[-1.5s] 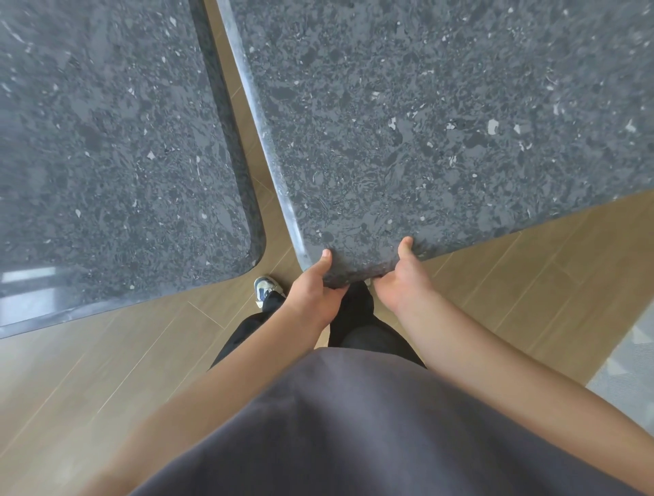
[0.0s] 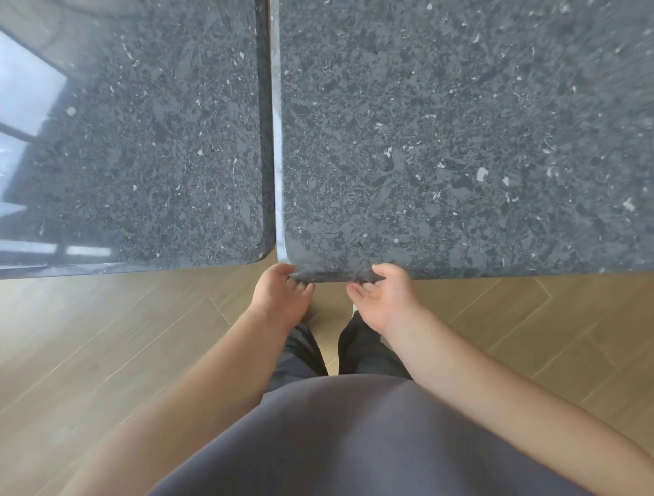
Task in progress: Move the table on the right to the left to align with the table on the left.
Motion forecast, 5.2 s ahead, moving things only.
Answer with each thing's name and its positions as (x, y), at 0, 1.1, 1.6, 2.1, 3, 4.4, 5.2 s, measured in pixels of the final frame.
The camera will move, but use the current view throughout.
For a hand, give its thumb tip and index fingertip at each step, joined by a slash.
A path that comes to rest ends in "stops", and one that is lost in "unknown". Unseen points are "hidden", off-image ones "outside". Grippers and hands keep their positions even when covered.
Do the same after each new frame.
dark grey speckled square table: (465, 102) (477, 30) stops
left hand: (295, 272)/(307, 268) (298, 416)/(310, 398) outside outside outside outside outside
right hand: (367, 270)/(361, 275) (586, 453)/(591, 446) outside unknown

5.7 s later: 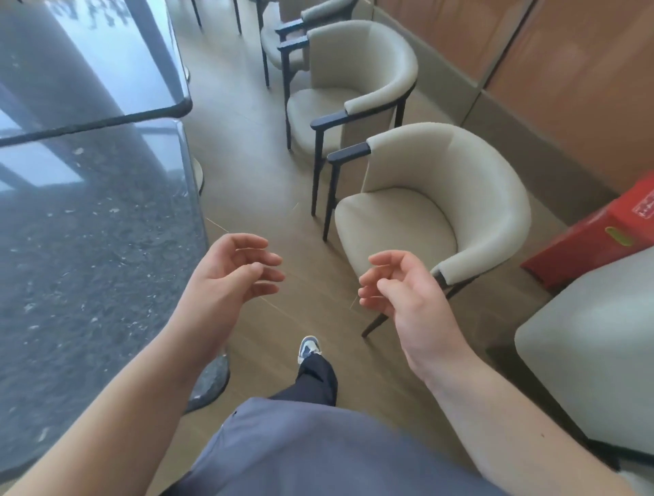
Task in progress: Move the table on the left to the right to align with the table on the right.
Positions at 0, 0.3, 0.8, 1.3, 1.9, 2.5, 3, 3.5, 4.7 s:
left hand: (255, 268)/(265, 246) (229, 194)/(234, 177) (179, 130)/(182, 119) (165, 56)/(164, 51) (134, 84)/(129, 80) (126, 128)/(117, 120) (168, 125)/(162, 123) (188, 152)/(189, 152) (165, 168)/(178, 174)
right hand: (385, 288)/(369, 266) (331, 185)/(317, 170) (269, 107)/(252, 93) (232, 41)/(216, 30) (183, 56)/(165, 54) (144, 77)/(128, 79) (156, 93)/(151, 97) (177, 128)/(187, 140) (161, 131)/(171, 140)

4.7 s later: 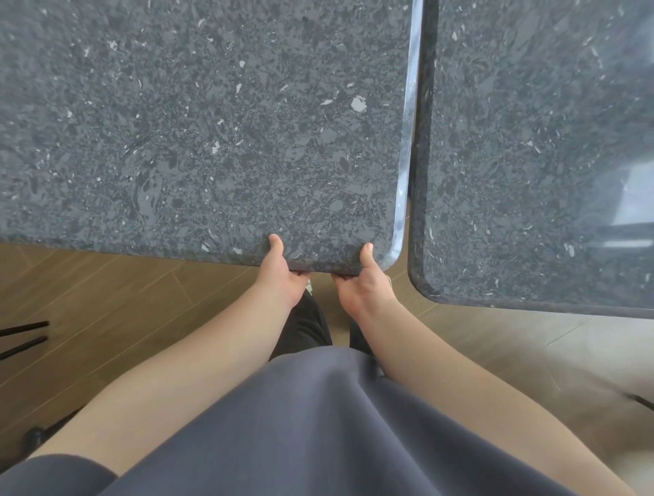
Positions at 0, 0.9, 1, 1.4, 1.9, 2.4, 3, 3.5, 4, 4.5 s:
left hand: (277, 230)/(292, 242) (286, 228)/(303, 238) (286, 227)/(303, 239) (291, 246)/(301, 252) (272, 262)/(280, 266) (188, 258)/(203, 262) (179, 225)/(200, 234) (173, 221)/(194, 228) (214, 223)/(236, 229) (217, 224)/(241, 229)
right hand: (356, 241)/(350, 248) (367, 237)/(358, 242) (368, 238)/(359, 244) (368, 241)/(360, 252) (360, 251)/(358, 263) (289, 271)/(294, 282) (316, 242)/(304, 244) (316, 231)/(307, 233) (302, 231)/(299, 236) (304, 232)/(293, 236)

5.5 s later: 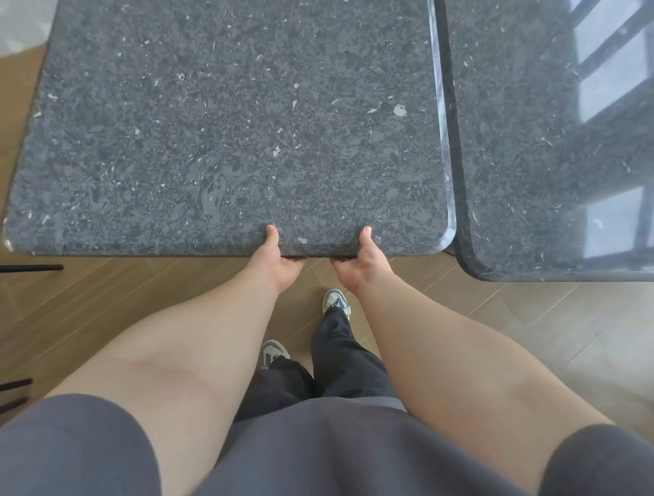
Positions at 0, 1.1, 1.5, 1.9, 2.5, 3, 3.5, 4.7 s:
dark grey speckled square table: (240, 110) (236, 113) (234, 112) (238, 115) (238, 118) (237, 127) (240, 114) (240, 114)
left hand: (275, 222)/(294, 231) (273, 226)/(290, 234) (274, 229)/(291, 238) (276, 242)/(294, 249) (275, 249)/(293, 255) (278, 254)/(296, 262) (258, 271)/(274, 271) (422, 128)/(442, 117)
right hand: (358, 223)/(345, 232) (356, 228)/(345, 238) (357, 232)/(345, 242) (358, 245)/(347, 253) (358, 252)/(347, 259) (363, 256)/(351, 265) (368, 283)/(365, 282) (621, 137)/(623, 118)

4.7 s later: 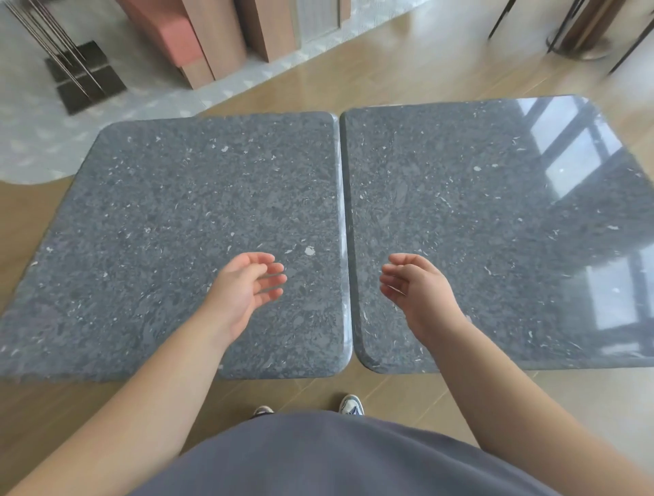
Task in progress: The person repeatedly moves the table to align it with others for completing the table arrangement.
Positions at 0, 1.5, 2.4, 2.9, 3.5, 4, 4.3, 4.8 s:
left hand: (262, 270)/(273, 263) (78, 238)/(93, 223) outside outside outside outside outside outside
right hand: (393, 272)/(389, 261) (273, 205)/(250, 187) outside outside outside outside outside outside

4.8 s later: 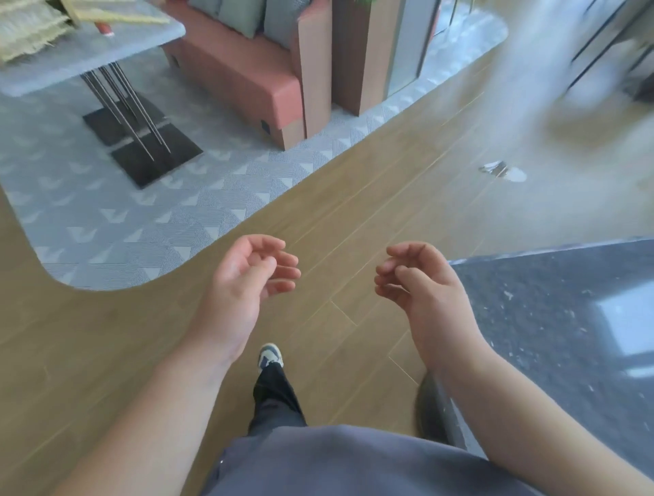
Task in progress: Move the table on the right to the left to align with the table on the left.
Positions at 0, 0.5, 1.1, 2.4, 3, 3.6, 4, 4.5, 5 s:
dark grey speckled square table: (577, 353) (577, 353) (577, 353) (577, 353) (577, 353) (577, 353) (597, 399) (594, 398) (584, 396)
left hand: (271, 262)/(283, 250) (259, 102)/(272, 103) (391, 47)/(401, 50) outside outside outside outside outside outside/(643, 256)
right hand: (399, 277)/(386, 256) (348, 127)/(340, 107) (451, 92)/(451, 75) outside outside outside/(631, 236) (650, 249)/(646, 258) (651, 251)/outside (648, 251)/(645, 262)

